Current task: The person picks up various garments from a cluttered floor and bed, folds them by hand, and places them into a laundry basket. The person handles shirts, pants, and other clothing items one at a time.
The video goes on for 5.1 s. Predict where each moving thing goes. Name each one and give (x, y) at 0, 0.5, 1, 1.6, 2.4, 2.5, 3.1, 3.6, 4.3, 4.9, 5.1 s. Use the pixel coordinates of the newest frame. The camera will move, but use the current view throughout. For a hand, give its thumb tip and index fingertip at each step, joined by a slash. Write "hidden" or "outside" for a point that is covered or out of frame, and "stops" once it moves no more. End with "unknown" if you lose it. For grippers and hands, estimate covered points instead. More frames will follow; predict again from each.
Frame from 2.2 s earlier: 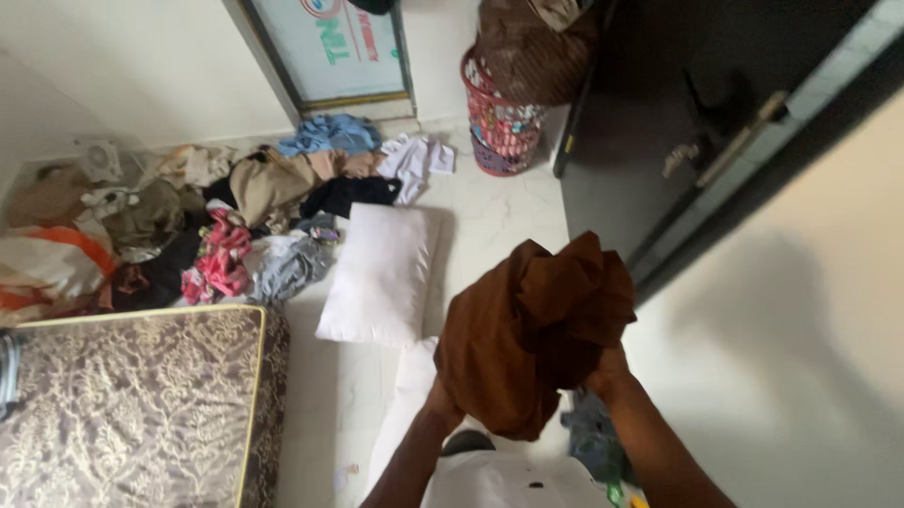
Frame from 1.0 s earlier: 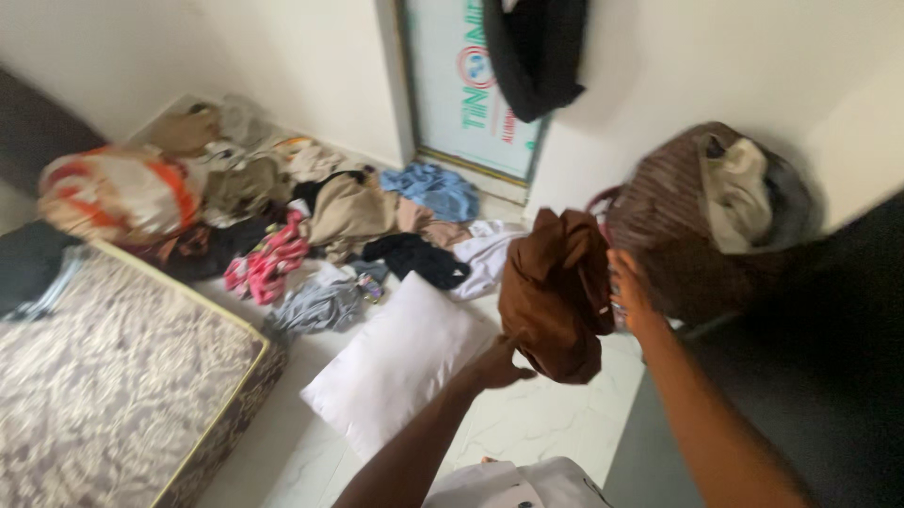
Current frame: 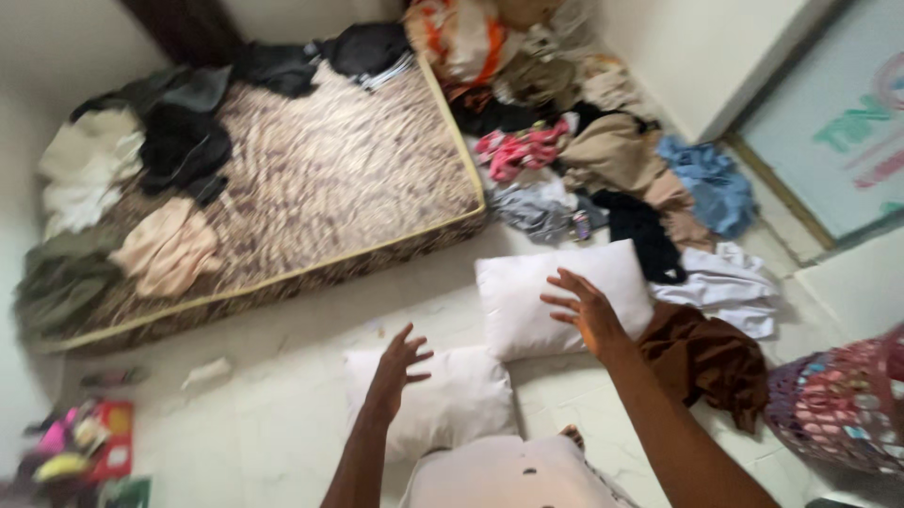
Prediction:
left hand: (414, 343)/(411, 327) (229, 331)/(229, 326) (102, 443)/(104, 448) outside outside outside outside outside outside outside outside
right hand: (567, 275)/(559, 271) (310, 206)/(312, 213) (130, 264)/(135, 279) outside outside outside outside outside outside outside outside

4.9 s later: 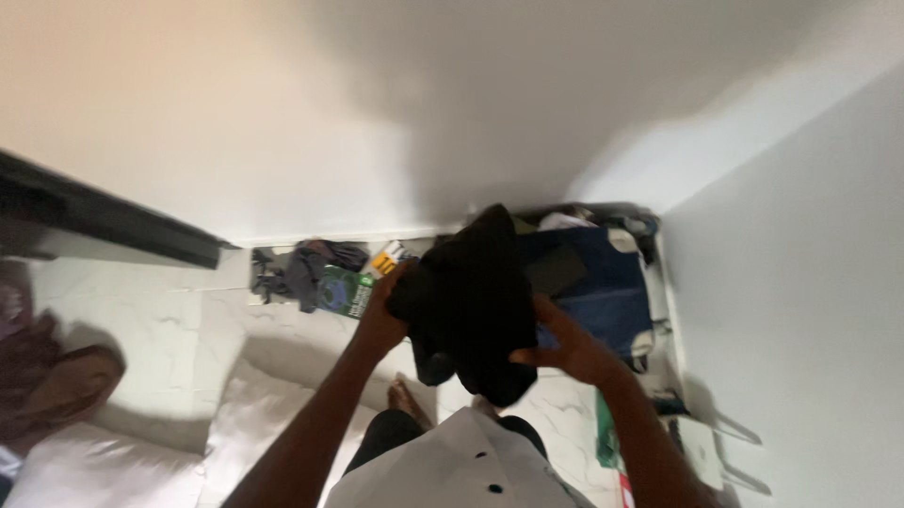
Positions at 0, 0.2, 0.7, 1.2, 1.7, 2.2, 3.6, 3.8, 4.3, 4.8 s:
black garment: (470, 306) (468, 300) (311, 277) (245, 317) (114, 330) outside outside outside outside outside
left hand: (423, 310)/(407, 265) (389, 320)/(365, 275) (74, 362)/(72, 344) (73, 465)/(12, 429) outside outside outside outside outside outside
right hand: (516, 360)/(516, 296) (499, 345)/(510, 299) (339, 324)/(344, 292) (255, 298)/(259, 274) (122, 300)/(131, 283) outside outside outside outside outside

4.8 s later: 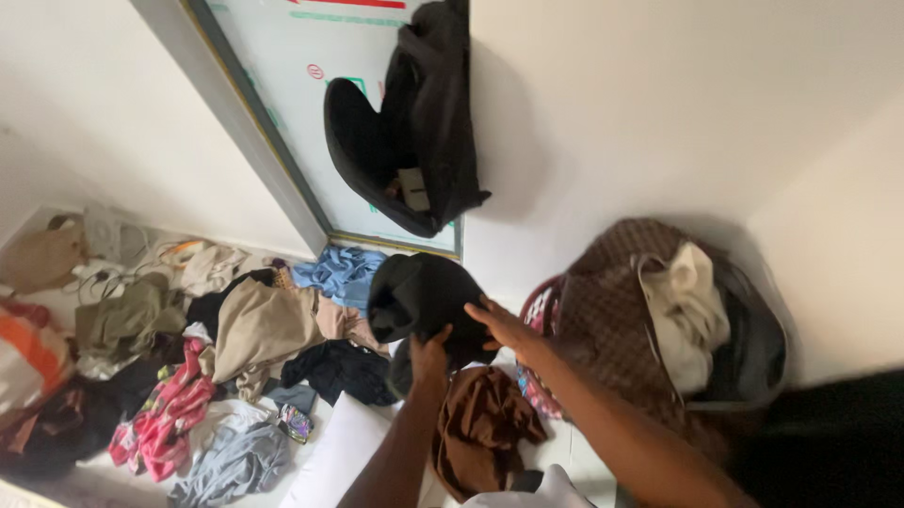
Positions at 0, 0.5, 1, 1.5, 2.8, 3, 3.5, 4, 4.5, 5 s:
black garment: (427, 313) (462, 201) (468, 200) (496, 232) stops
cream garment with striped trim: (686, 316) (686, 316) (686, 316) (686, 316) (604, 257) (623, 246) (451, 238) (273, 458) outside outside
left hand: (450, 325)/(433, 315) (474, 261)/(460, 257) (483, 262)/(473, 260) (422, 381)/(430, 377) (486, 275)/(493, 275) (465, 284)/(470, 283) (461, 330)/(462, 306) (279, 466)/(274, 440) outside outside
right hand: (469, 305)/(484, 296) (486, 233)/(493, 228) (495, 236)/(498, 226) (524, 276)/(518, 272) (611, 272)/(630, 274) (637, 245)/(649, 239) (530, 238)/(527, 201) (333, 369)/(320, 348) outside outside

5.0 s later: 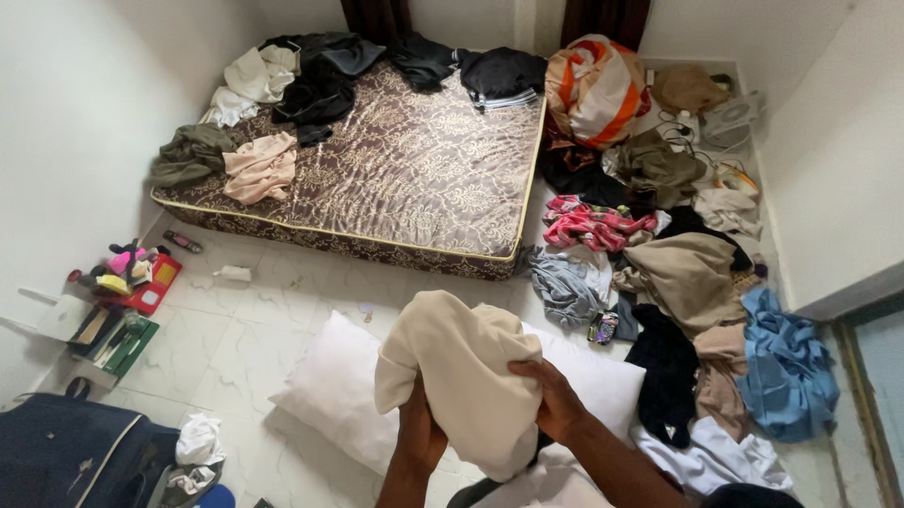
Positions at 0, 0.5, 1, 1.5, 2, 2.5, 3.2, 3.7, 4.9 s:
cream garment with striped trim: (463, 378) (480, 236) (483, 143) (425, 119) (409, 76) (381, 49) (322, 15) (286, 19) (218, 53)
left hand: (427, 368)/(445, 357) (440, 222)/(441, 226) (425, 125)/(413, 141) (379, 40)/(400, 54) outside/(369, 9) outside outside outside outside
right hand: (514, 361)/(508, 351) (516, 184)/(513, 189) (505, 65)/(500, 78) (429, 19)/(428, 35) outside outside outside outside outside

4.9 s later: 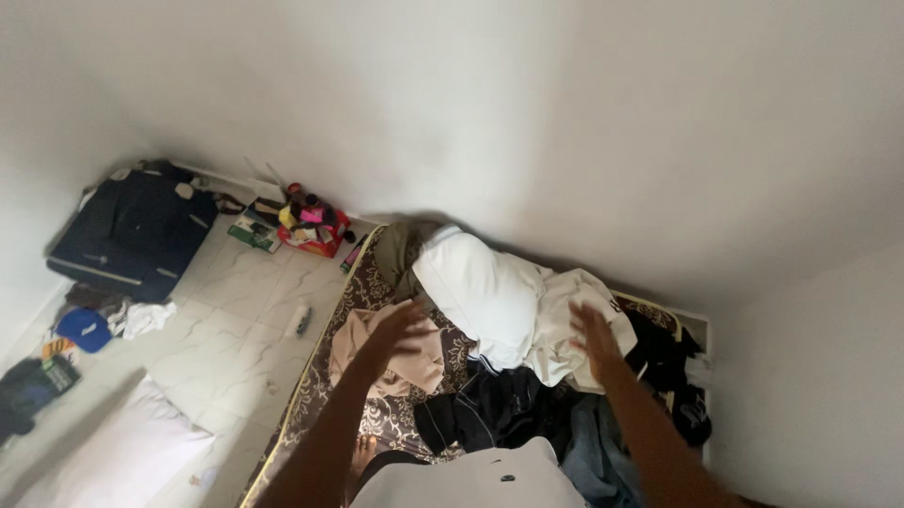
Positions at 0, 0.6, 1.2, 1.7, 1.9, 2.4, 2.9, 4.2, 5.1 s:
left hand: (411, 310)/(422, 302) (387, 407)/(408, 392) (137, 399)/(180, 363) outside outside outside outside outside outside
right hand: (582, 307)/(579, 304) (450, 379)/(451, 360) (283, 353)/(287, 337) (96, 371)/(105, 356) (14, 375)/(25, 362) outside outside outside outside

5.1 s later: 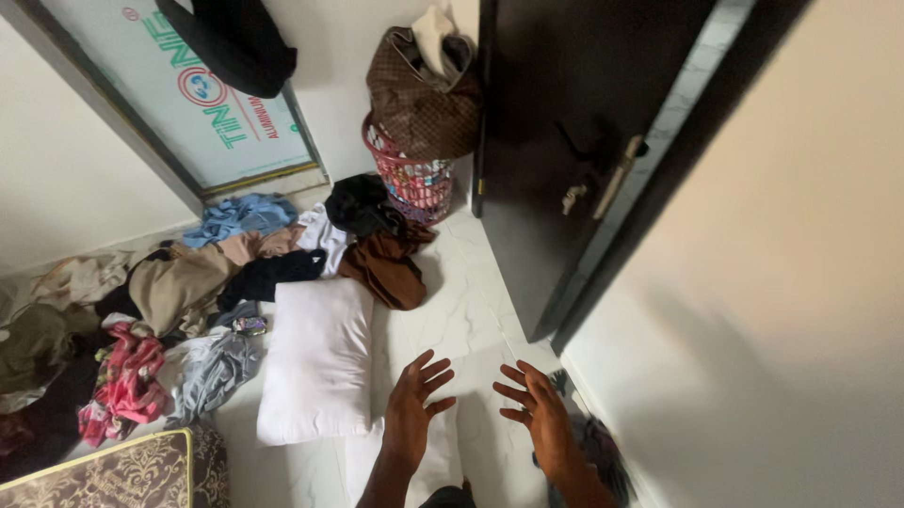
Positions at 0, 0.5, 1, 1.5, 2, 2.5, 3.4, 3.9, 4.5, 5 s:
plain cream garment: (434, 37) (434, 37) (434, 37) (434, 37) (434, 37) (434, 37) outside outside (416, 15) (425, 29)
left hand: (410, 367)/(431, 353) (380, 263)/(400, 258) (369, 185)/(385, 183) (344, 110)/(361, 115) (319, 46)/(333, 53) (309, 11)/(319, 16) (345, 19)/(347, 28) outside outside (382, 8)/(386, 18)
right hand: (533, 373)/(519, 362) (488, 257)/(479, 259) (448, 166)/(442, 172) (435, 103)/(430, 109) (423, 57)/(423, 64) (420, 18)/(419, 28) outside outside (443, 49)/(446, 29) (466, 24)/(473, 26)

